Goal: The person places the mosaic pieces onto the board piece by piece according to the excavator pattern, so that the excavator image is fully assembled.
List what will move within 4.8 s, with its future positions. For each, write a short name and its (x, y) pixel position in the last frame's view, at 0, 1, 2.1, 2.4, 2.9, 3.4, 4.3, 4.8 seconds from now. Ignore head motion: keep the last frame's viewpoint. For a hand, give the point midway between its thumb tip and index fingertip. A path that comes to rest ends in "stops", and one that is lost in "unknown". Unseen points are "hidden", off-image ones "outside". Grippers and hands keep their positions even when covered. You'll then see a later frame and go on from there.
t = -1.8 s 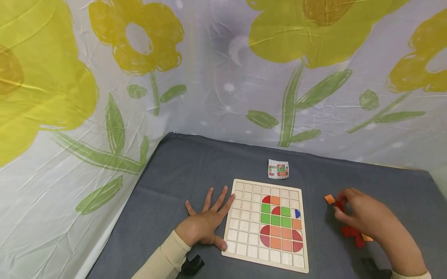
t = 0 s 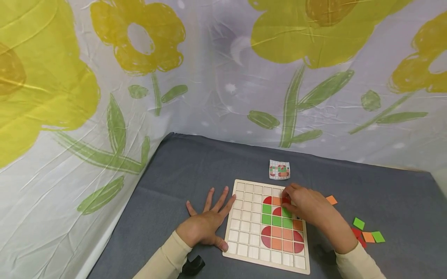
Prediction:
orange square tile: (331, 200) hidden (328, 198) (327, 198) (316, 195) (279, 195) (257, 206) (257, 206)
right hand: (277, 202) (297, 198) (319, 201) (320, 198) (311, 196) (276, 199) (255, 205) (256, 205)

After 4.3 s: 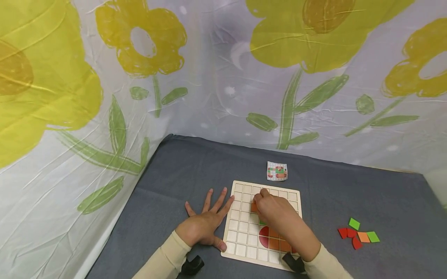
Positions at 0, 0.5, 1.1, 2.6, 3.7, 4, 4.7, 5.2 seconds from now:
green square tile: (354, 224) (354, 224) (354, 224) (333, 211) (246, 205) stops
right hand: (253, 205) (253, 206) (270, 204) (324, 211) (242, 204) (242, 205) (246, 202) (296, 205)

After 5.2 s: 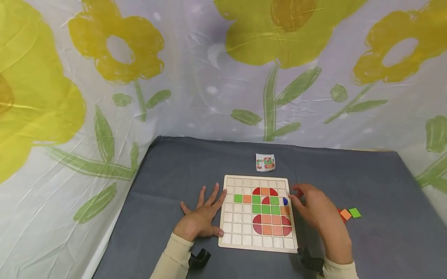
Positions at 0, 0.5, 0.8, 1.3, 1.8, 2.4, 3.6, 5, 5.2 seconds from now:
red quarter-circle tile: (328, 212) (328, 212) (328, 212) (328, 211) (320, 210) (307, 203) (229, 198) stops
right hand: (284, 192) (332, 198) (336, 204) (322, 211) (311, 210) (299, 203) (224, 196) (267, 188) (294, 189)

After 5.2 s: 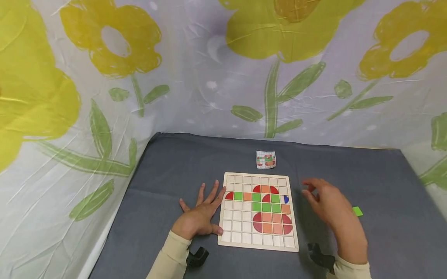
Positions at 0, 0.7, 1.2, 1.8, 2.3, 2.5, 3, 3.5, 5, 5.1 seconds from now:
green square tile: (358, 212) (358, 212) (356, 212) (343, 200) (272, 192) (252, 194) (231, 202) stops
right hand: (295, 187) (351, 210) (349, 211) (337, 200) (269, 192) (249, 195) (229, 201) (224, 202) (254, 191) (267, 189)

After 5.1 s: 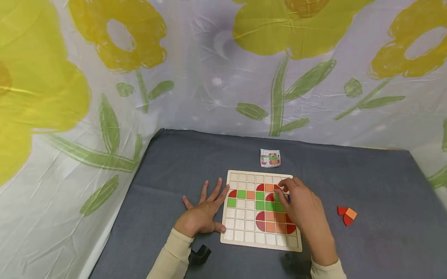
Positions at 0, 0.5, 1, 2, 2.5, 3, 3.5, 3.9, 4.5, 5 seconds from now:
orange square tile: (351, 213) (351, 213) (351, 213) (346, 210) (309, 198) (259, 204) (232, 210) stops
right hand: (271, 190) (329, 199) (346, 213) (339, 212) (305, 199) (257, 205) (231, 211) (229, 211) (229, 211) (233, 209)

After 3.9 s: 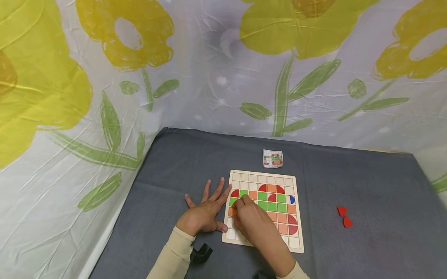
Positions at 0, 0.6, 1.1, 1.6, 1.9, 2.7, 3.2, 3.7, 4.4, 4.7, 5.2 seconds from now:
red quarter-circle tile: (342, 211) (342, 211) (342, 211) (342, 211) (341, 211) (341, 210) (331, 208) (290, 199) (234, 215) (229, 218) (231, 220)
right hand: (231, 211) (230, 210) (235, 209) (290, 197) (320, 203) (332, 210) (325, 207) (284, 200) (230, 217) (225, 220) (226, 221)

